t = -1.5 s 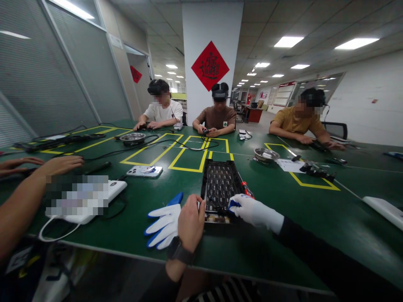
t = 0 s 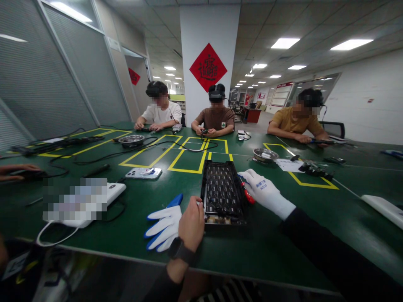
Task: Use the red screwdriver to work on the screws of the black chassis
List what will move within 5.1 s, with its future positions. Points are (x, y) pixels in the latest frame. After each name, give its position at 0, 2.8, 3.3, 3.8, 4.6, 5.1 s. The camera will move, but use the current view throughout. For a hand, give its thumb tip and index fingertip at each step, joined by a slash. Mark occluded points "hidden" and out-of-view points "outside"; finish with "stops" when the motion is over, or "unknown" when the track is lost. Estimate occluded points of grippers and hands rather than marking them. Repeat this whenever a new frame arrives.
red-handled screwdriver: (248, 194) (261, 200) (260, 197) (262, 197) (261, 170) (250, 165)
right hand: (247, 186)/(239, 178) (261, 197)/(254, 191) (261, 193)/(256, 188) (263, 192)/(257, 186) (251, 176)/(252, 167) (242, 172)/(241, 167)

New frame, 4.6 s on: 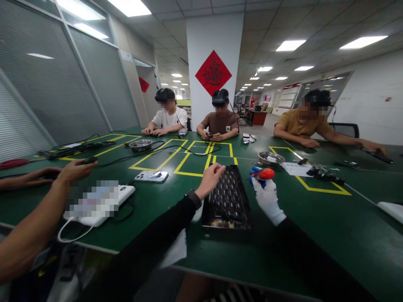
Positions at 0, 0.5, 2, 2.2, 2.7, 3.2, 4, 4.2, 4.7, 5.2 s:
red-handled screwdriver: (264, 174) (253, 169) (252, 166) (248, 163) (248, 167) stops
black chassis: (226, 196) (224, 192) (225, 177) (224, 177) (223, 181) stops
left hand: (222, 168)/(221, 172) (210, 178)/(208, 172) (235, 192)/(235, 193) (235, 193)/(235, 194) (235, 196)/(233, 197) (236, 201)/(235, 199) stops
right hand: (254, 180)/(256, 171) (245, 176)/(244, 171) (243, 177)/(242, 173) (246, 175)/(241, 174) (246, 177)/(241, 177) stops

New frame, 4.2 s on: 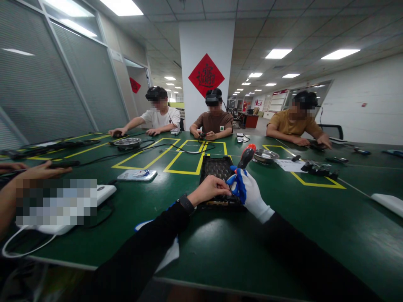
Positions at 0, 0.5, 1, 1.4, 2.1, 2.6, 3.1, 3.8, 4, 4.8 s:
red-handled screwdriver: (245, 159) (247, 159) (244, 159) (246, 161) (246, 159) (247, 160) (248, 160) (248, 161) (251, 163) (245, 180)
left hand: (232, 194)/(230, 193) (232, 193)/(230, 193) (231, 194)/(230, 193) (231, 194)/(230, 193) (232, 194)/(230, 193) (232, 194)/(229, 193) (232, 194)/(230, 193) (231, 193)/(230, 192) (232, 193)/(231, 192) (227, 171)/(231, 174)
right hand: (241, 171)/(235, 170) (242, 170)/(235, 170) (242, 170)/(235, 170) (240, 171)/(238, 174) (245, 169)/(237, 169) (247, 169)/(238, 168) (244, 170)/(240, 169) (244, 170)/(240, 169) (244, 170)/(241, 171) (246, 175)/(248, 166)

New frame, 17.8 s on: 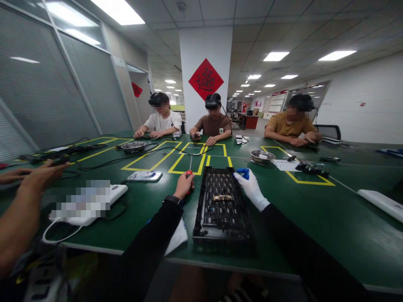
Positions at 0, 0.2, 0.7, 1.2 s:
red-handled screwdriver: (190, 173) (189, 172) (238, 175) (248, 188)
left hand: (195, 175)/(193, 177) (195, 174)/(193, 176) (248, 182)/(242, 182) (253, 197)/(249, 196)
right hand: (238, 174)/(241, 175) (248, 171)/(248, 179) (236, 156)/(231, 161) unknown

